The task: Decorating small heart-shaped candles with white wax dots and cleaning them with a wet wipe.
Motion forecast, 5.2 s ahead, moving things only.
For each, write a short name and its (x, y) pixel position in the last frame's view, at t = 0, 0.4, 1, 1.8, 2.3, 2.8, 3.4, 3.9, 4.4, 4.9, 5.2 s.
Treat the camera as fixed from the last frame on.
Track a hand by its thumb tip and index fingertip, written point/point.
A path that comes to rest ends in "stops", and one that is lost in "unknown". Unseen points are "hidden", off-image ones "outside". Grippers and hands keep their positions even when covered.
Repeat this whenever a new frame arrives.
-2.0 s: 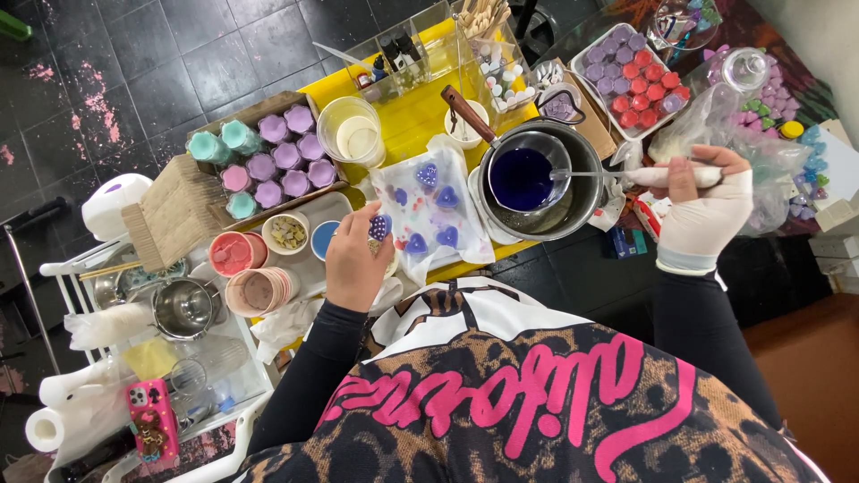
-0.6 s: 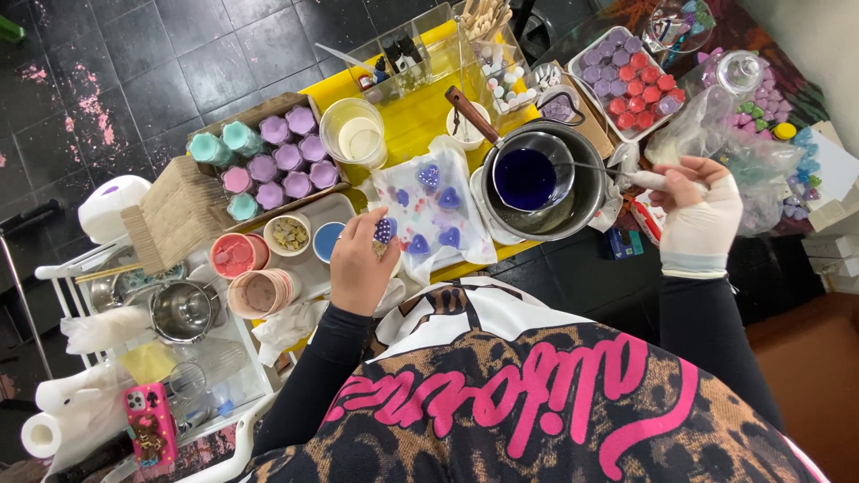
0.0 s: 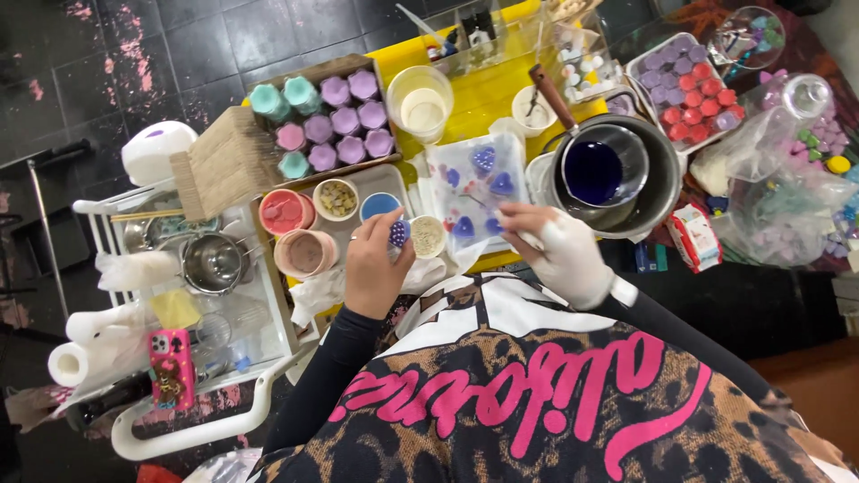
metal spoon with white wrapped handle: (499, 215) (474, 211) (463, 216) (463, 219) (472, 218) (468, 219) (466, 220) (464, 220) (465, 220) (461, 219) (459, 213)
purple heart candle with white dots: (399, 233) (433, 179) (449, 162) stops
left hand: (408, 242)/(400, 210) (433, 197)/(438, 165) (449, 174)/(454, 139) stops
right hand: (504, 237)/(510, 224) (481, 230)/(473, 220) (483, 247)/(463, 229) (493, 254)/(473, 240) (501, 255)/(482, 243) (491, 252)/(474, 239) (494, 260)/(474, 242) (493, 257)/(472, 244) (492, 262)/(472, 245) (495, 258)/(470, 243) (487, 245)/(465, 229)

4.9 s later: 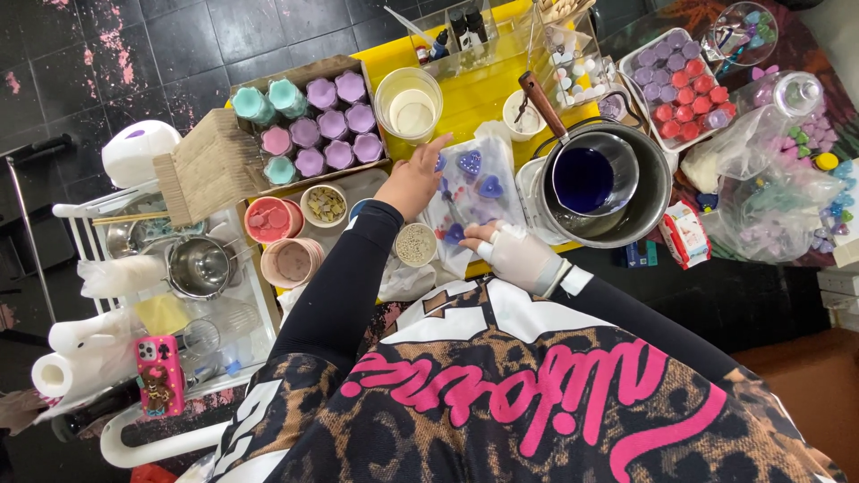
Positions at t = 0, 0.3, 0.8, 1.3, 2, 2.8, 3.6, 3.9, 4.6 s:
right hand: (489, 257)/(464, 242) (481, 244)/(459, 229) (480, 247)/(459, 232) (486, 254)/(464, 238) (485, 242)/(460, 220) (479, 257)/(458, 242) (480, 247)/(457, 234) (482, 234)/(460, 216) (483, 256)/(463, 236)

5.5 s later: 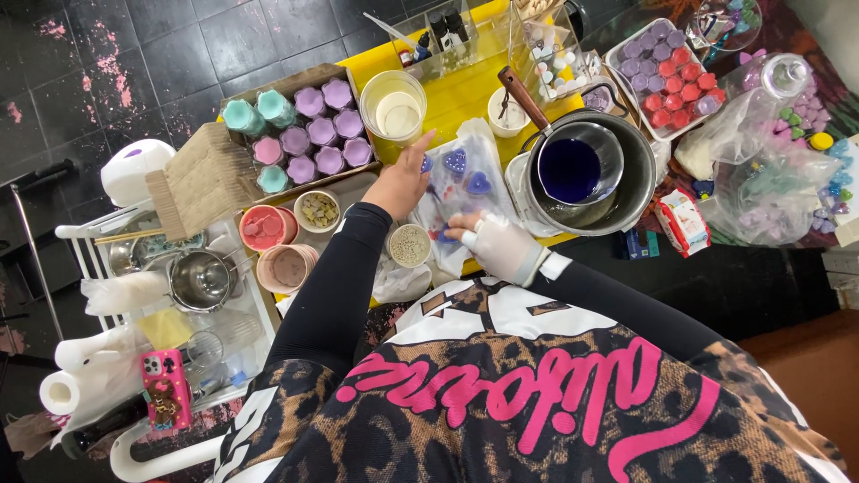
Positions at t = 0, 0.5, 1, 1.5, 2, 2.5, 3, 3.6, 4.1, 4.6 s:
metal spoon with white wrapped handle: (443, 216) (446, 218) (442, 218) (442, 215) (448, 211) (501, 222) (695, 150) (703, 139) (631, 130) (621, 130)
left hand: (425, 178)/(426, 130) (425, 176)/(426, 130) (425, 177)/(425, 130) (428, 179)/(428, 132) (427, 178)/(428, 133) (429, 184)/(437, 140) (437, 194)/(428, 156) (445, 176)/(431, 141) (446, 215)/(431, 190) (448, 228)/(432, 205)
right hand: (476, 248)/(450, 234) (469, 253)/(451, 237) (466, 250)/(444, 234) (471, 243)/(446, 227) (476, 241)/(453, 223) (494, 227)/(488, 213) (727, 178)/(728, 162) (679, 163)/(695, 152) (629, 126)/(641, 109) (627, 119)/(644, 82)

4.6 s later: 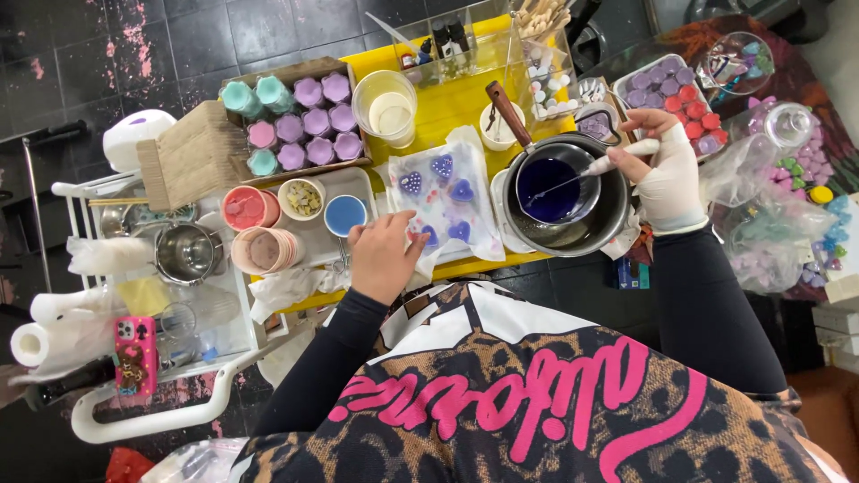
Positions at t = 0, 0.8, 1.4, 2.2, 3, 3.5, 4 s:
plain purple heart candle: (462, 190) (461, 192) (352, 248) (318, 303) (330, 277) (332, 302) (336, 306)
small white cup of pearl beads: (390, 246) (390, 246) (390, 246) (408, 249) (380, 259) (385, 291) (393, 293)
left hand: (426, 238)/(414, 214) (461, 207)/(456, 178) (371, 253)/(349, 233) (352, 296)/(330, 284) (381, 286)/(350, 263) (381, 317)/(357, 288) (385, 319)/(362, 290)
right hand: (612, 156)/(633, 122) (613, 171)/(649, 118) (698, 147)/(769, 128) (421, 245)/(413, 236) (408, 261)/(400, 244) (426, 311)/(420, 291) (416, 303)/(409, 280)

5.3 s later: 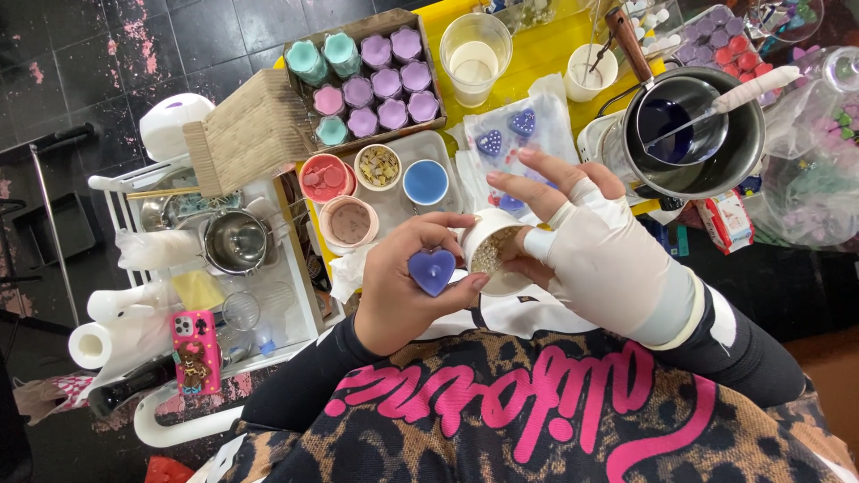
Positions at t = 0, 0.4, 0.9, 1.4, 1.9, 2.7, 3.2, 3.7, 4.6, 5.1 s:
plain purple heart candle: (432, 270) (434, 267) (437, 261) (438, 267) (437, 267) (410, 234) (404, 236) (459, 249) (499, 219) (502, 199)
small white cup of pearl beads: (498, 251) (502, 251) (502, 251) (496, 251) (487, 251) (441, 220) (432, 199) stops
left hand: (484, 282)/(456, 253) (485, 279)/(458, 250) (484, 273)/(459, 246) (485, 278)/(461, 252) (484, 277)/(457, 251) (435, 230)/(419, 225) (427, 225)/(408, 221) (500, 261)/(481, 234) (546, 242)/(528, 209) (547, 220)/(528, 186)
right hand: (513, 273)/(512, 251) (521, 257)/(514, 237) (516, 264)/(513, 242) (517, 275)/(518, 253) (515, 270)/(512, 247) (524, 238)/(534, 232) (519, 225)/(526, 225) (516, 231)/(531, 223) (554, 202)/(582, 181) (570, 166)/(574, 158)

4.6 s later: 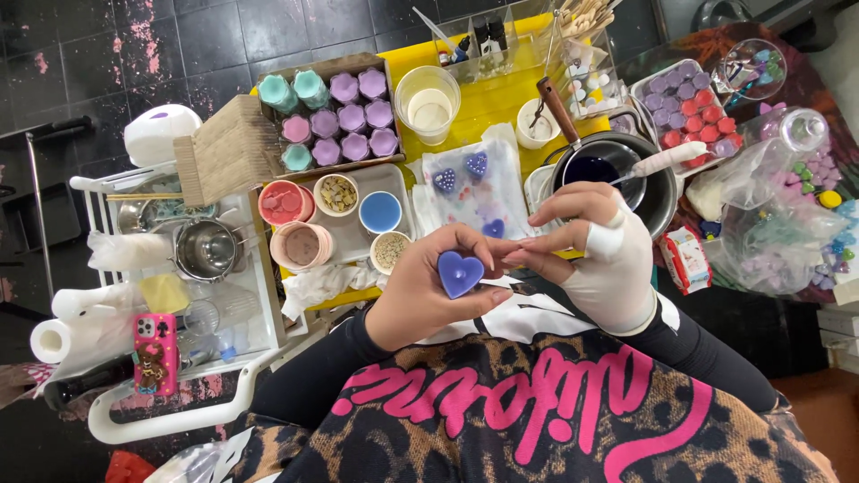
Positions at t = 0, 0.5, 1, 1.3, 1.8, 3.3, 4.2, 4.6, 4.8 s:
plain purple heart candle: (459, 272) (463, 253) (480, 243) (504, 252) (513, 280) (515, 285) stops
left hand: (501, 297)/(485, 265) (504, 276)/(489, 242) (525, 275)/(503, 222) (533, 282)/(530, 231) (533, 307)/(531, 263) (533, 315)/(547, 258) (534, 319)/(541, 265) stops
right hand: (511, 260)/(534, 246) (529, 226)/(531, 222) (554, 212)/(553, 224) (551, 222)/(555, 233) (545, 255)/(558, 261) (539, 267)/(546, 267) (539, 273)/(550, 276) (543, 277)/(539, 262) (554, 268)/(542, 262)

